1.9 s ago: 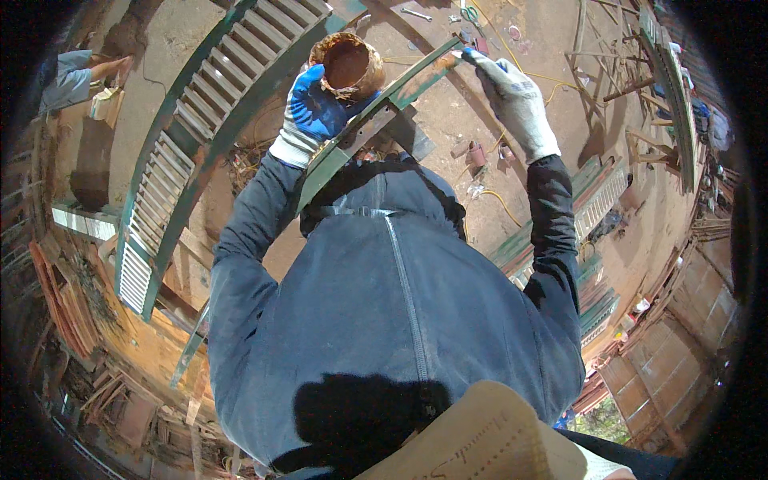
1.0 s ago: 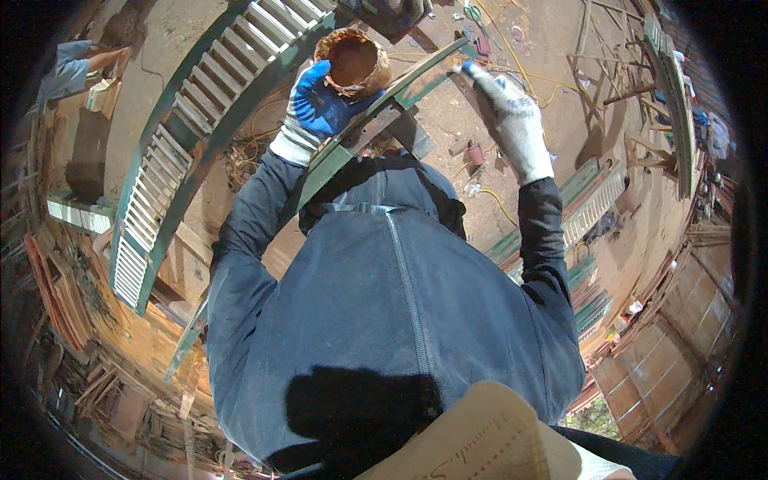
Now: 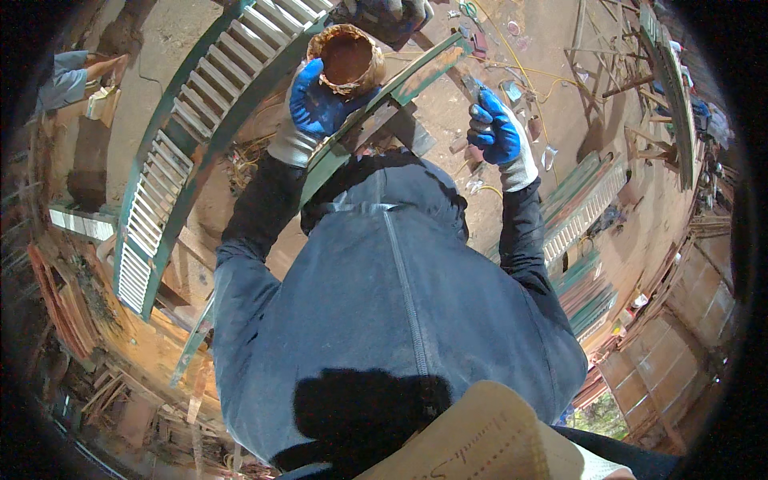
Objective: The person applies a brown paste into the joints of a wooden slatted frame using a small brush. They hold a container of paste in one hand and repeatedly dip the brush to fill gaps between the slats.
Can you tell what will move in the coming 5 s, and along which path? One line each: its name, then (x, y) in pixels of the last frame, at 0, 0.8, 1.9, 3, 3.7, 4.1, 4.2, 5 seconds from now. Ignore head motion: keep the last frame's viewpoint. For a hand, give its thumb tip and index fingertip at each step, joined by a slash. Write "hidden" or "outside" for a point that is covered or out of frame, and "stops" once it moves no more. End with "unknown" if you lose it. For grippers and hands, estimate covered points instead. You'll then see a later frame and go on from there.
small metal putty knife: (469, 86) (429, 134) hidden (460, 49) (467, 44) (452, 59) stops
left hand: (313, 63)/(341, 43) (318, 64)/(345, 46) (338, 71)/(346, 43) (332, 72)/(337, 44) (331, 67)/(342, 42) stops
right hand: (487, 94)/(471, 89) (433, 138)/(437, 133) (374, 64)/(367, 55) (485, 70)/(473, 52) (488, 63)/(479, 47) (469, 80)/(461, 61) (470, 78)/(465, 57) (470, 82)/(458, 64)

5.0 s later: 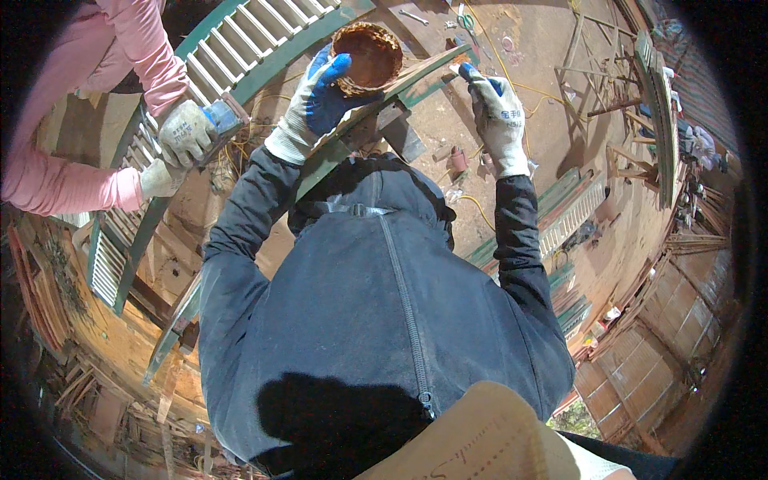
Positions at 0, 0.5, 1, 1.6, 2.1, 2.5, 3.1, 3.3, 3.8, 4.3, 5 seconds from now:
small metal putty knife: (458, 68) (462, 60) (448, 76) (458, 68) (476, 60) (464, 69) (457, 65) (457, 64) (462, 65) (467, 63) (456, 83)
right hand: (472, 94)/(464, 75) (483, 86)/(472, 70) (466, 99)/(459, 81) (470, 91)/(466, 72) (483, 85)/(483, 68) (479, 95)/(471, 73) (477, 87)/(469, 74) (480, 88)/(471, 75) (482, 89)/(473, 68) (479, 88)/(474, 70) (475, 100)/(469, 81)

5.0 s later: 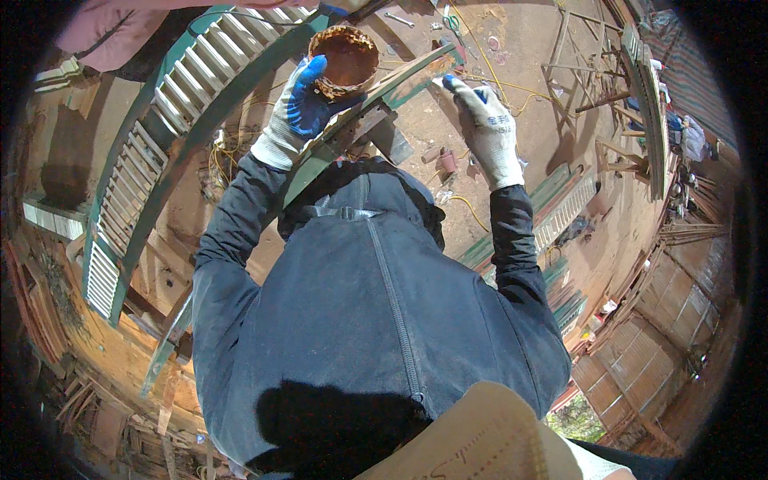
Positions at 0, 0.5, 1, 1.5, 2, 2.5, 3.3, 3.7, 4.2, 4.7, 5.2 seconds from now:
round container of brown paste: (344, 61) (262, 94) (151, 213) (262, 358) (169, 344) (152, 250) (164, 252) (167, 260) (171, 251) (163, 268) (170, 260)
small metal putty knife: (440, 82) (448, 59) (398, 26) (348, 54) (275, 157) (245, 258) (254, 247) (236, 262) (233, 270) (228, 259) (236, 264)
left hand: (307, 72)/(327, 50) (219, 107)/(257, 74) (132, 260)/(136, 214) (264, 392)/(244, 360) (169, 376)/(154, 343) (132, 264)/(144, 233) (137, 256)/(155, 227) (145, 256)/(158, 237) (149, 249)/(163, 232) (142, 266)/(144, 254) (146, 263)/(160, 232)
right hand: (460, 99)/(453, 80) (448, 82)/(448, 57) (398, 63)/(387, 49) (359, 64)/(346, 52) (295, 169)/(279, 166) (263, 268)/(245, 258) (277, 264)/(263, 265) (258, 277)/(242, 269) (254, 283)/(240, 278) (253, 277)/(237, 271) (255, 279)/(245, 274)

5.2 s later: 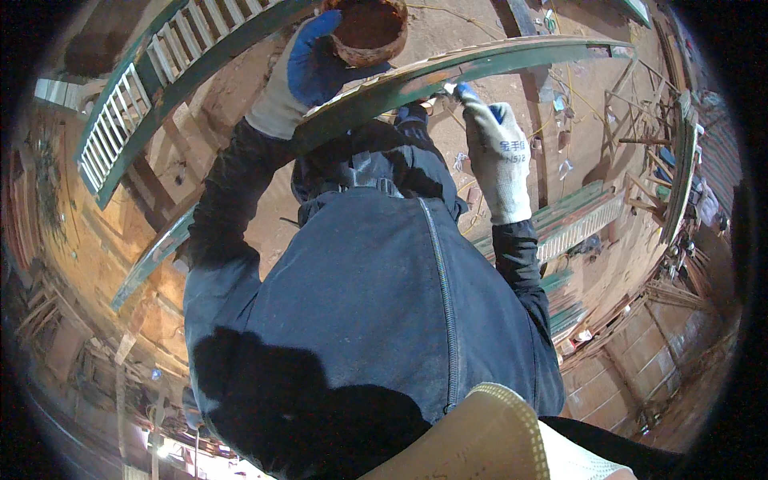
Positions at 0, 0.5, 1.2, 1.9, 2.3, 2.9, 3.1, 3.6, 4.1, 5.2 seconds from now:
round container of brown paste: (368, 30) (368, 27) (380, 35) (393, 38) (394, 35) (391, 32) stops
small metal putty knife: (451, 89) (468, 95) (455, 66) (435, 31) (467, 65) (465, 75) (458, 78) (455, 78) (461, 88) (478, 71)
left hand: (336, 7)/outside (330, 12)/(372, 2) (355, 37)/(364, 10) (360, 42)/(366, 11) (354, 42)/(368, 14) (356, 30)/(372, 9) (358, 31)/(372, 9) (353, 28)/(375, 8) stops
right hand: (467, 117)/(466, 103) (480, 112)/(472, 94) (421, 45)/(413, 23) (468, 37)/(459, 28) (493, 72)/(480, 67) (497, 90)/(487, 71) (488, 104)/(476, 83) (480, 106)/(475, 93) (490, 110)/(477, 86) (494, 104)/(490, 88)

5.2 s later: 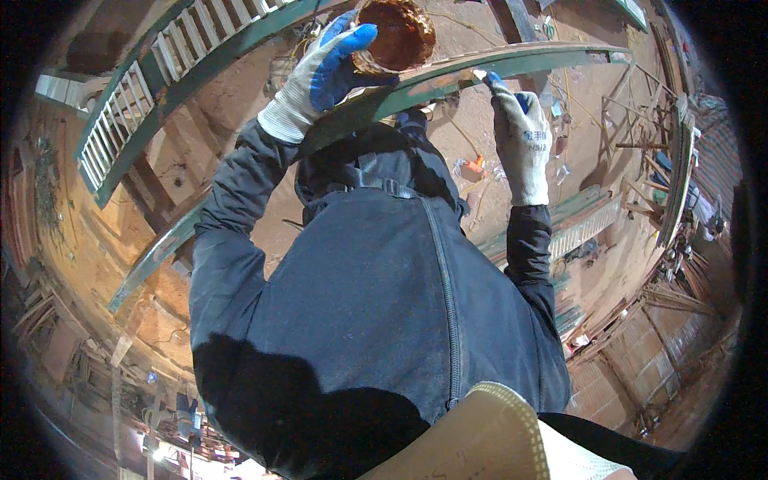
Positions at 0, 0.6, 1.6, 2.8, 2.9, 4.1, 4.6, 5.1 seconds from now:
round container of brown paste: (395, 36) (382, 32) (383, 35) (380, 41) (380, 42) (380, 35) stops
small metal putty knife: (480, 76) (468, 83) (471, 80) (453, 97) (450, 96) (442, 86) (452, 93) (452, 87)
left hand: (359, 30)/(380, 13) (333, 25)/(369, 14) (356, 14)/(387, 1) (348, 23)/(378, 11) (349, 22)/(379, 11) (352, 17)/(381, 8) (357, 12)/outside (354, 15)/(387, 3)
right hand: (496, 108)/(492, 91) (485, 113)/(482, 99) (488, 112)/(483, 96) (471, 131)/(469, 114) (469, 128)/(465, 110) (467, 114)/(461, 100) (477, 120)/(470, 106) (474, 118)/(470, 105)

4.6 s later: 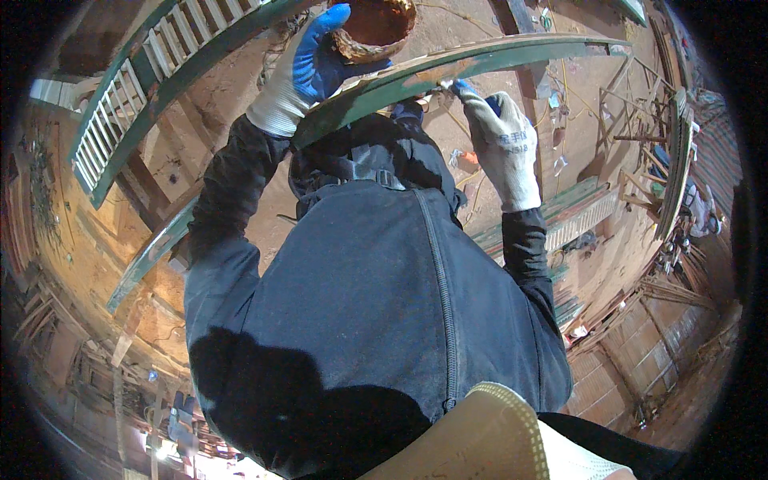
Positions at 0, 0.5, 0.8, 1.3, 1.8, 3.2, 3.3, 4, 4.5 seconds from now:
round container of brown paste: (372, 25) (374, 25) (373, 26) (349, 18) (336, 25) (140, 316) (159, 327) (98, 263) (120, 196)
small metal putty knife: (448, 84) (448, 78) (473, 83) (490, 71) (452, 97) (334, 79) (324, 100) (237, 173) (204, 223)
left hand: (350, 2)/outside (346, 6)/outside (346, 5)/outside outside outside (140, 351)/(127, 312) (158, 359)/(145, 326) (92, 288)/(87, 248) (91, 196)/(103, 167)
right hand: (473, 111)/(467, 96) (471, 109)/(467, 95) (492, 113)/(486, 100) (500, 101)/(502, 74) (473, 126)/(465, 102) (350, 105)/(342, 73) (337, 121)/(328, 94) (238, 191)/(236, 163) (228, 245)/(207, 234)

